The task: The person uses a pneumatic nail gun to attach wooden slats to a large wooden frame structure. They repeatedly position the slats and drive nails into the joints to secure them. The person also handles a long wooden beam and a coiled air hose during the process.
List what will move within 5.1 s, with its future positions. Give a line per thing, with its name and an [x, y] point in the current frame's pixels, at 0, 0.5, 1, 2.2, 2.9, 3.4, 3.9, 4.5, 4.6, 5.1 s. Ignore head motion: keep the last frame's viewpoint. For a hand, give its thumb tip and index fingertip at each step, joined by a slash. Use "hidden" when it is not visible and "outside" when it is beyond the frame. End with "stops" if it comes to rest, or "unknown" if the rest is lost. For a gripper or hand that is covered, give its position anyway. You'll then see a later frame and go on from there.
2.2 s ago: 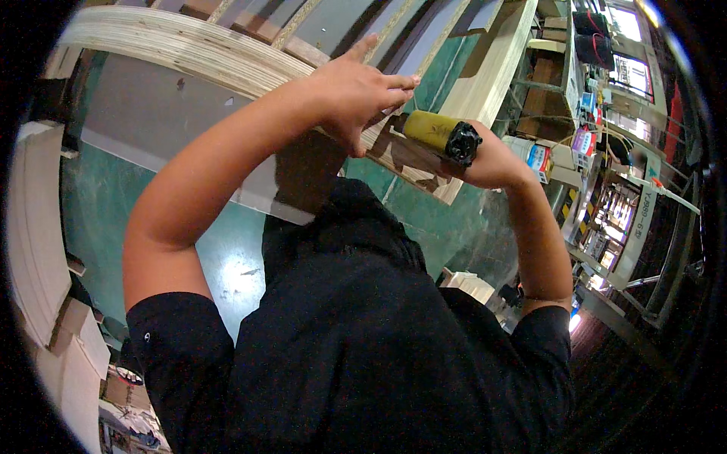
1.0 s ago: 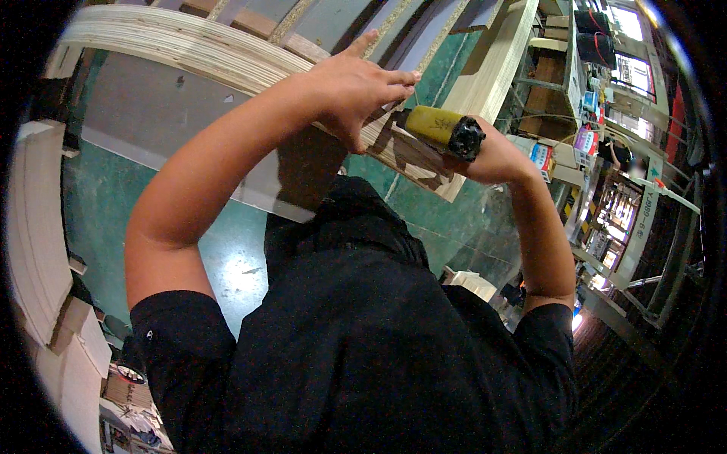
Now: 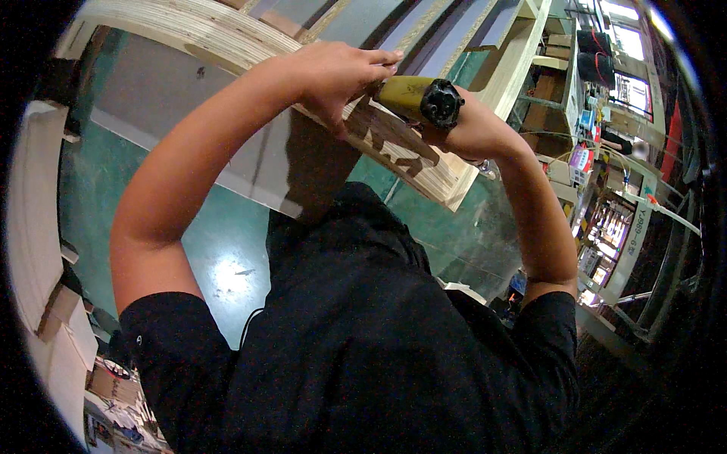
yellow and black pneumatic nail gun: [418, 100] [422, 98] [425, 109] [363, 37] [427, 98] [431, 144] [431, 136] [396, 61] [384, 54] [382, 45]
left hand: [334, 125]/[391, 68] [338, 124]/[392, 68] [337, 118]/[393, 67] [292, 92]/[338, 33] [347, 52]/[331, 34] [326, 13]/[329, 3] [322, 20]/outside [293, 91]/outside [297, 93]/[354, 2] [284, 98]/[353, 9]
right hand: [421, 135]/[407, 103] [420, 136]/[406, 104] [423, 139]/[408, 109] [359, 64]/[345, 46] [424, 138]/[414, 109] [425, 182]/[415, 150] [425, 172]/[415, 136] [419, 99]/[406, 79] [404, 89]/[390, 70] [395, 86]/[381, 61]

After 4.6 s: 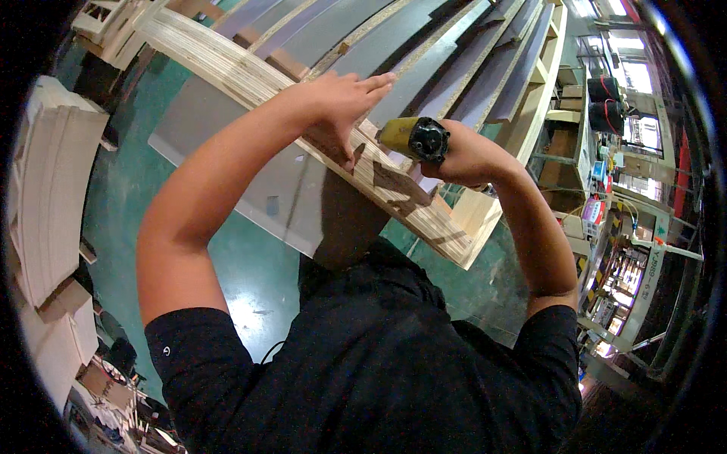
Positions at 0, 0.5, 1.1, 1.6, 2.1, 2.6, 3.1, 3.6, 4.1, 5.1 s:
yellow and black pneumatic nail gun: [412, 138] [412, 130] [403, 126] [395, 125] [396, 123] [419, 162] [442, 289] [391, 300] [366, 311] [362, 295]
left hand: [340, 162]/[389, 83] [328, 165]/[388, 90] [329, 166]/[388, 89] [330, 161]/[388, 89] [330, 162]/[388, 87] [326, 164]/[384, 87] [327, 159]/[344, 117] [373, 135]/[367, 107] [369, 129]/[356, 114] [372, 125]/[359, 116]
right hand: [427, 170]/[417, 152] [420, 166]/[410, 142] [408, 157]/[400, 143] [390, 157]/[380, 132] [392, 154]/[385, 132] [423, 197]/[411, 173] [437, 313]/[436, 299] [385, 311]/[388, 311] [363, 323]/[363, 322] [356, 308]/[361, 301]

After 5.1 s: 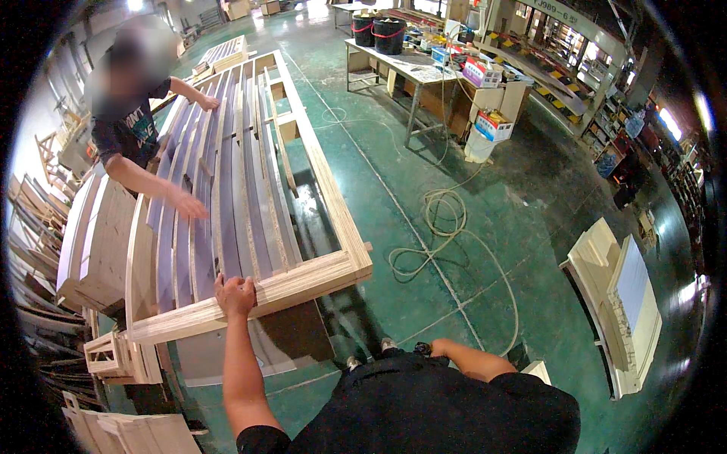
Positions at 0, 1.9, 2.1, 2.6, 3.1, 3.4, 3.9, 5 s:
yellow and black pneumatic nail gun: [423, 350] [427, 340] [427, 340] [418, 334] [423, 312] [433, 300] [437, 304] [411, 338]
left hand: [248, 280]/[242, 283] [350, 266]/[343, 259] [363, 272]/[356, 267] [371, 338]/[370, 299] [418, 320]/[418, 305] [428, 309]/[428, 297] [434, 315]/[436, 302] [399, 343]/[412, 329]
right hand: [427, 362]/[431, 353] [427, 350]/[434, 342] [427, 350]/[434, 343] [427, 340]/[422, 331] [422, 320]/[418, 305] [352, 368]/[332, 349] [386, 334]/[376, 319] [420, 347]/[403, 331]

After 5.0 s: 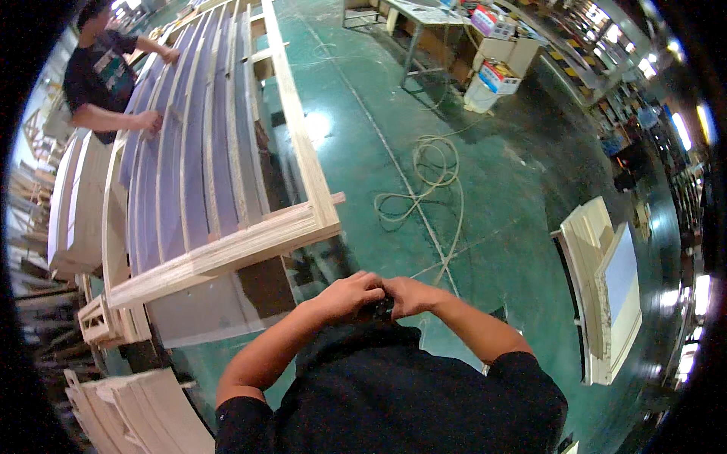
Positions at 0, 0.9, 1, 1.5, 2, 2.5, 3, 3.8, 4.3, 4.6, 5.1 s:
yellow and black pneumatic nail gun: [381, 305] [227, 301] [212, 291] [170, 247] [169, 248] [174, 247] [164, 240] [137, 257] stops
left hand: [366, 310]/[381, 297] [178, 285]/[163, 246] [178, 285]/[166, 246] [178, 285]/[171, 249] [178, 284]/[171, 247] [178, 285]/[172, 248] [160, 287]/[139, 249] [161, 287]/[147, 254] stops
right hand: [389, 315]/[373, 295] [233, 320]/[224, 302] [218, 311]/[209, 291] [173, 266]/[174, 253] [172, 265]/[173, 256] [177, 263]/[177, 254] [169, 255]/[168, 245] [143, 269]/[141, 263] stops

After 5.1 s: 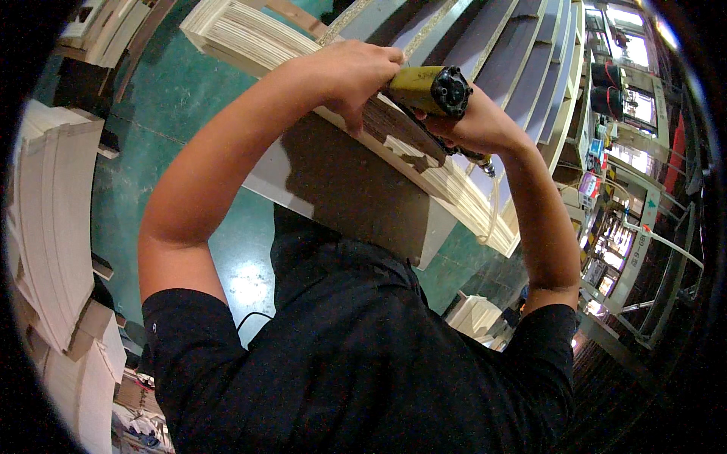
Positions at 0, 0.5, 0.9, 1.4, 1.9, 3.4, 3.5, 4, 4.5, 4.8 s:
yellow and black pneumatic nail gun: [429, 91] [429, 91] [440, 141] [430, 148] [443, 152] [382, 68] [394, 84] [418, 179] [392, 167] [400, 165]
left hand: [347, 125]/[402, 77] [349, 122]/[398, 72] [347, 123]/[396, 69] [286, 96]/[334, 34] [278, 85]/[344, 23] [288, 88]/[340, 33] [287, 88]/[340, 32] [334, 72]/[369, 64] [352, 69]/[377, 74] [360, 64]/[380, 75]
right hand: [422, 122]/[413, 101] [426, 126]/[411, 97] [439, 171]/[427, 143] [438, 181]/[433, 164] [445, 181]/[438, 155] [380, 101]/[371, 76] [392, 119]/[386, 95] [422, 199]/[425, 173] [403, 192]/[407, 171] [405, 191]/[412, 170]

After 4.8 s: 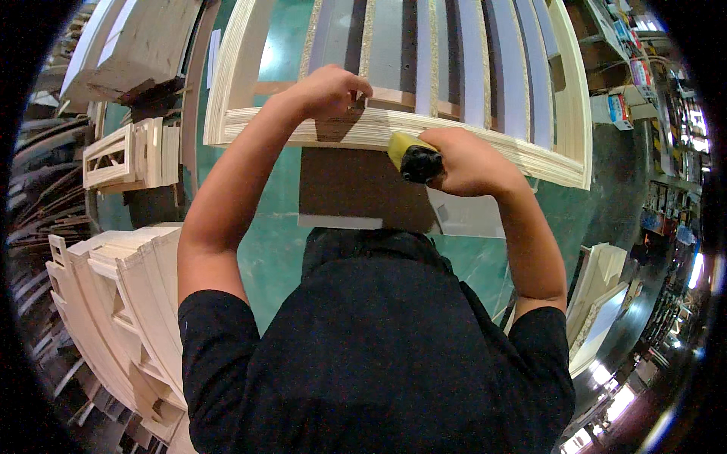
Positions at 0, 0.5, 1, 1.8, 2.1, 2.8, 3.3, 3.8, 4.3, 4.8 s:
yellow and black pneumatic nail gun: [413, 157] [423, 177] [468, 247] [504, 255] [511, 247] [567, 248] [582, 203] [574, 203] [570, 115] [564, 68]
left hand: [345, 96]/[367, 93] [360, 102]/[378, 95] [408, 111]/[422, 100] [457, 108]/[474, 106] [465, 113]/[475, 108] [510, 125]/[496, 117] [509, 135]/[499, 117] [512, 143]/[496, 131] [524, 14]/outside outside
right hand: [429, 175]/[426, 155] [442, 193]/[434, 169] [475, 258]/[471, 234] [507, 267]/[505, 244] [515, 259]/[515, 238] [568, 260]/[568, 249] [585, 217]/[582, 206] [573, 210]/[574, 212] [571, 121]/[573, 124] [564, 70]/[565, 72]

